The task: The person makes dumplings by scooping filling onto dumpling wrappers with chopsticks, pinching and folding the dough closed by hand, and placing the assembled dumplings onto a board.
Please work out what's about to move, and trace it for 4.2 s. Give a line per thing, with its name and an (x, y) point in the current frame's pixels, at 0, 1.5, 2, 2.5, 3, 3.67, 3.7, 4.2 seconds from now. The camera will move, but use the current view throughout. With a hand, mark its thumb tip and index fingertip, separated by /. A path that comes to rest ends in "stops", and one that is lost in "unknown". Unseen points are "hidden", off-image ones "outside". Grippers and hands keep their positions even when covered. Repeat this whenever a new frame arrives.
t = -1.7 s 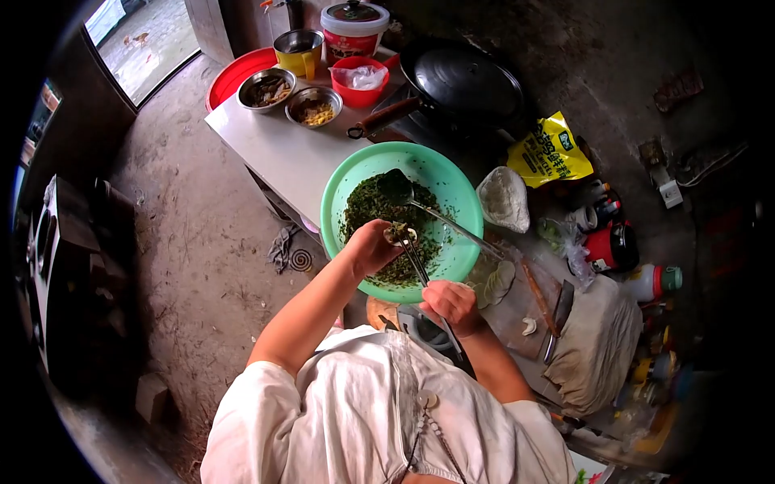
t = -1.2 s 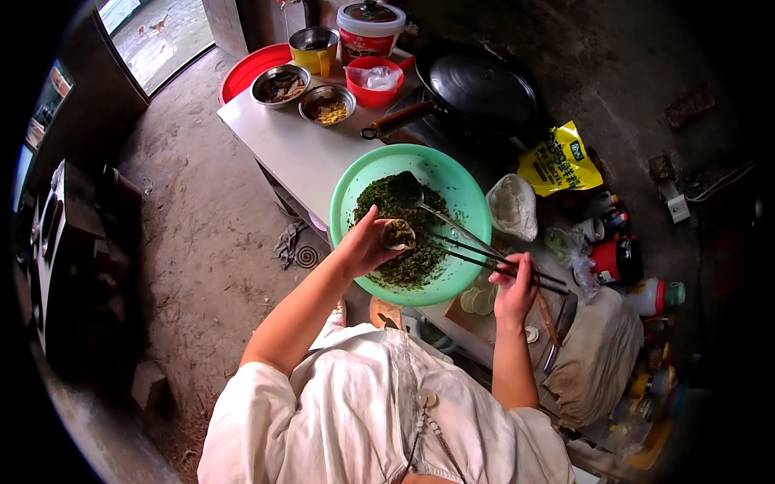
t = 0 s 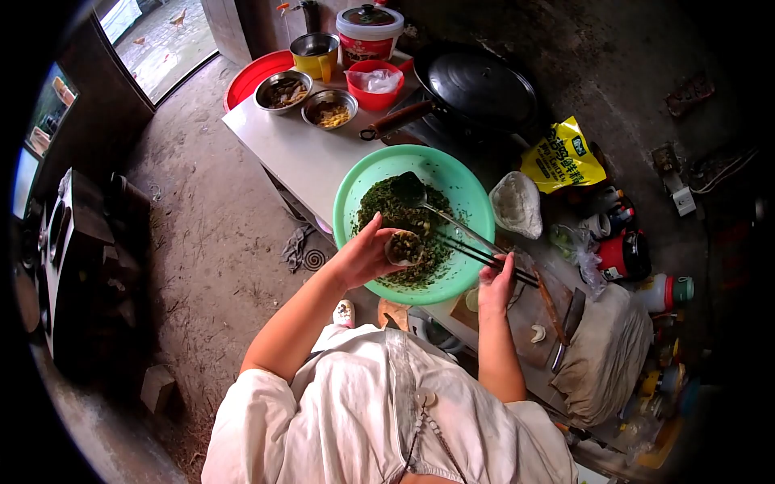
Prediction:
pair of black chopsticks: (488, 259) (475, 262) (488, 260) (473, 267) (472, 267) (476, 271) (475, 271) (490, 274)
left hand: (379, 213)/(412, 233) (375, 216)/(411, 237) (372, 215)/(406, 235) (380, 220)/(416, 242) (377, 223)/(414, 245) (382, 228)/(412, 247) (382, 229)/(413, 247) (368, 220)/(404, 235)
right hand: (514, 254)/(500, 259) (513, 256)/(502, 262) (526, 257)/(514, 262) (509, 258)/(496, 264) (509, 257)/(497, 264) (507, 257)/(494, 267) (507, 257)/(494, 266) (534, 264)/(515, 272)

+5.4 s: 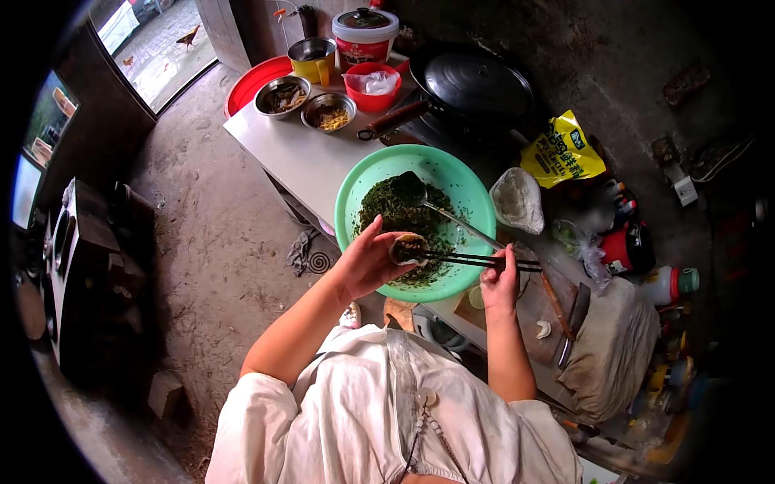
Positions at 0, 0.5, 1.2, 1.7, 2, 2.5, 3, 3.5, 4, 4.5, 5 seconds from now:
pair of black chopsticks: (475, 260) (474, 263) (432, 314) (420, 310) stops
dumpling wrapper with green filling: (408, 249) (406, 254) (364, 227) (412, 253) (417, 259) (417, 253) (423, 260) (429, 264) (426, 273) (426, 276) (425, 282)
left hand: (380, 215)/(418, 234) (384, 223)/(416, 240) (326, 204)/(367, 213) (390, 244)/(417, 239) (419, 274)/(425, 245) (398, 254)/(412, 237) (404, 262)/(416, 241) (412, 268)/(423, 246) (419, 273)/(429, 255) (423, 276)/(429, 248) (415, 295)/(434, 248)
right hand: (514, 246)/(502, 256) (510, 246)/(498, 257) (427, 288)/(430, 281) (428, 276)/(434, 267) (431, 265)/(439, 259) (436, 267)/(436, 250) (442, 269)/(447, 254) (440, 277)/(455, 259) (440, 277)/(448, 261) (440, 276)/(448, 268) (433, 284)/(440, 276)

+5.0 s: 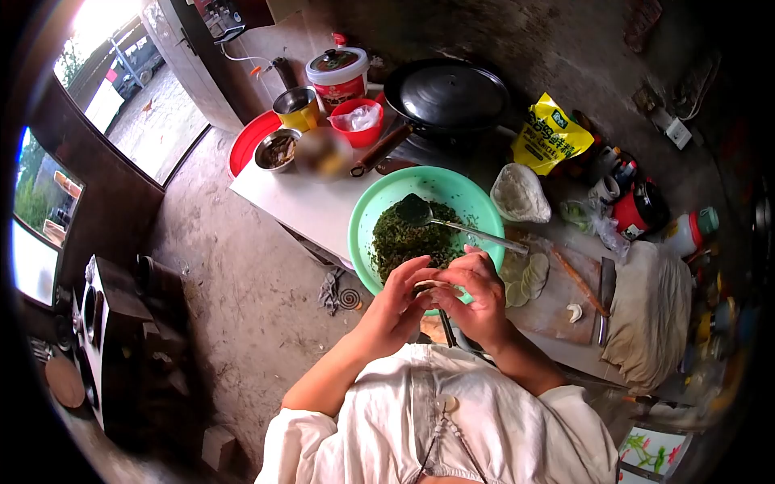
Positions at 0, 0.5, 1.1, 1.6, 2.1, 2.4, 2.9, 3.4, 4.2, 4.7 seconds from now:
left hand: (423, 303)/(427, 258) (422, 315)/(428, 255) (424, 310)/(417, 245) (422, 292)/(427, 270) (425, 301)/(425, 271) (425, 306)/(428, 278) (425, 311)/(431, 285) stops
right hand: (436, 290)/(440, 281) (431, 296)/(434, 287) (429, 307)/(430, 263) (433, 296)/(435, 259) (426, 294)/(425, 277) (429, 294)/(432, 283) (430, 301)/(434, 291) (427, 305)/(432, 279) (428, 297)/(433, 282) (425, 293)/(431, 279)

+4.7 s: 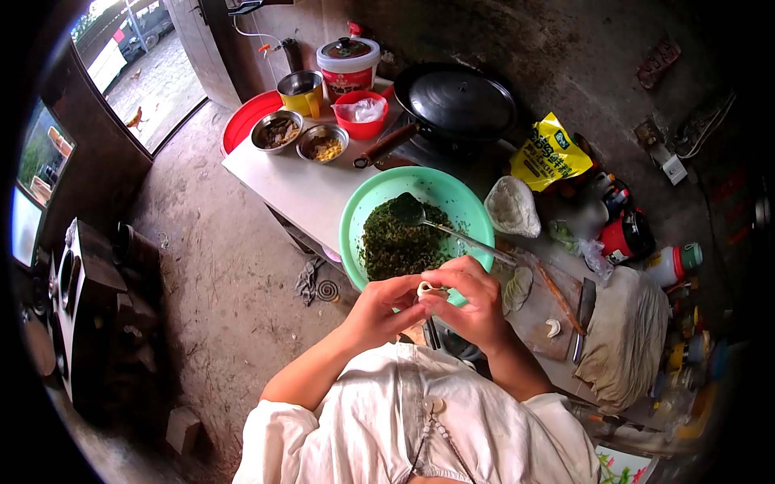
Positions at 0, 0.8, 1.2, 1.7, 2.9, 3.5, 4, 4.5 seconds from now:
dumpling wrapper with green filling: (429, 293) (420, 292) (412, 286) (395, 266) (404, 281) (404, 268) (403, 259) (404, 255)
left hand: (428, 306)/(434, 284) (420, 293)/(426, 287) (413, 284)/(417, 283) (390, 261)/(399, 257) (403, 277)/(409, 274) (406, 266)/(412, 258) (404, 259)/(407, 244) (403, 257)/(402, 238)
right hand: (428, 294)/(435, 281) (439, 280)/(448, 279) (439, 268)/(445, 267) (428, 250)/(427, 249) (413, 265)/(424, 267) (415, 259)/(427, 265) (423, 251)/(429, 261) (422, 254)/(430, 266)

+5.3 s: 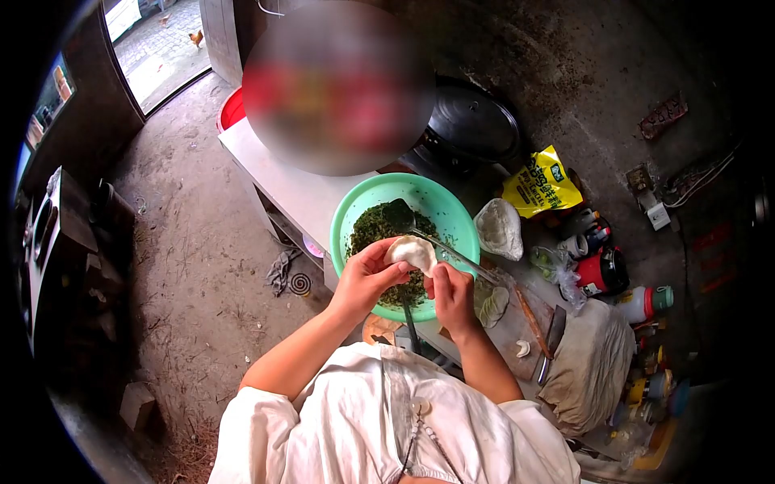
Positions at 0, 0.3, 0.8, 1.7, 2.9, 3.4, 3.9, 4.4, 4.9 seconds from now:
dumpling wrapper with green filling: (413, 254) (411, 256) (412, 264) (413, 276) (402, 294) (405, 285) (408, 278) (405, 272) (409, 263)
left hand: (406, 263)/(406, 240) (404, 261)/(403, 244) (406, 266)/(407, 250) (413, 276)/(414, 261) (408, 285)/(408, 284) (409, 284)/(412, 271) (412, 283)/(414, 260) (408, 275)/(405, 253) (405, 267)/(406, 250)
right hand: (432, 267)/(435, 281) (423, 279)/(431, 291) (432, 269)/(436, 282) (431, 273)/(435, 284) (418, 281)/(427, 286) (422, 278)/(429, 286) (423, 276)/(428, 282) (421, 275)/(426, 284) (431, 273)/(432, 283)

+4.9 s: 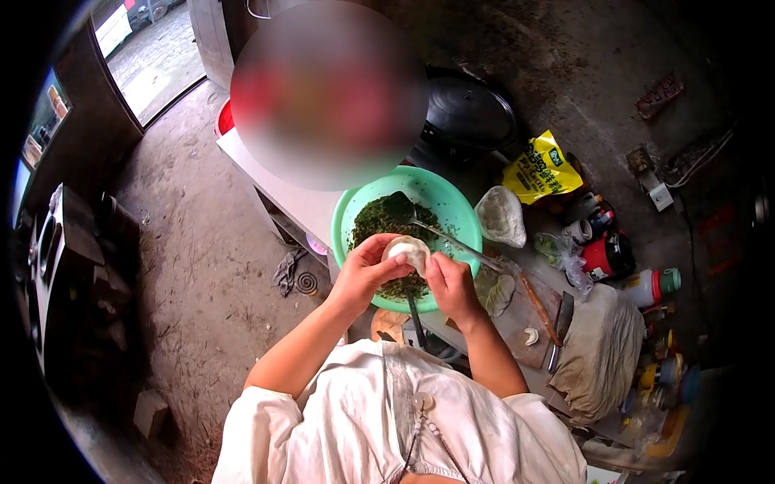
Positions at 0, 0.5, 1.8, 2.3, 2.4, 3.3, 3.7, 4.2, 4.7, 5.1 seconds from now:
pair of black chopsticks: (414, 316) (414, 316) (414, 316) (414, 316) (414, 316) (416, 325) (471, 271) (467, 275) (444, 274) (443, 273)
dumpling wrapper with green filling: (408, 253) (409, 252) (530, 335) (521, 338) stops
round white dumpling wrapper: hidden hidden (513, 286) (505, 283) (508, 283) (347, 253) (333, 259) (351, 272) (351, 273) (346, 266)
left hand: (402, 256)/(403, 239) (404, 258)/(402, 241) (412, 258)/(427, 274) unknown
right hand: (430, 261)/(431, 271) (415, 266)/(426, 219) (529, 330)/(535, 327) (508, 286)/(510, 282) (512, 286)/(515, 285) (410, 315)/(404, 302) (457, 260)/(456, 265) (457, 265)/(451, 267) (449, 261)/(441, 269) (454, 259)/(444, 266)

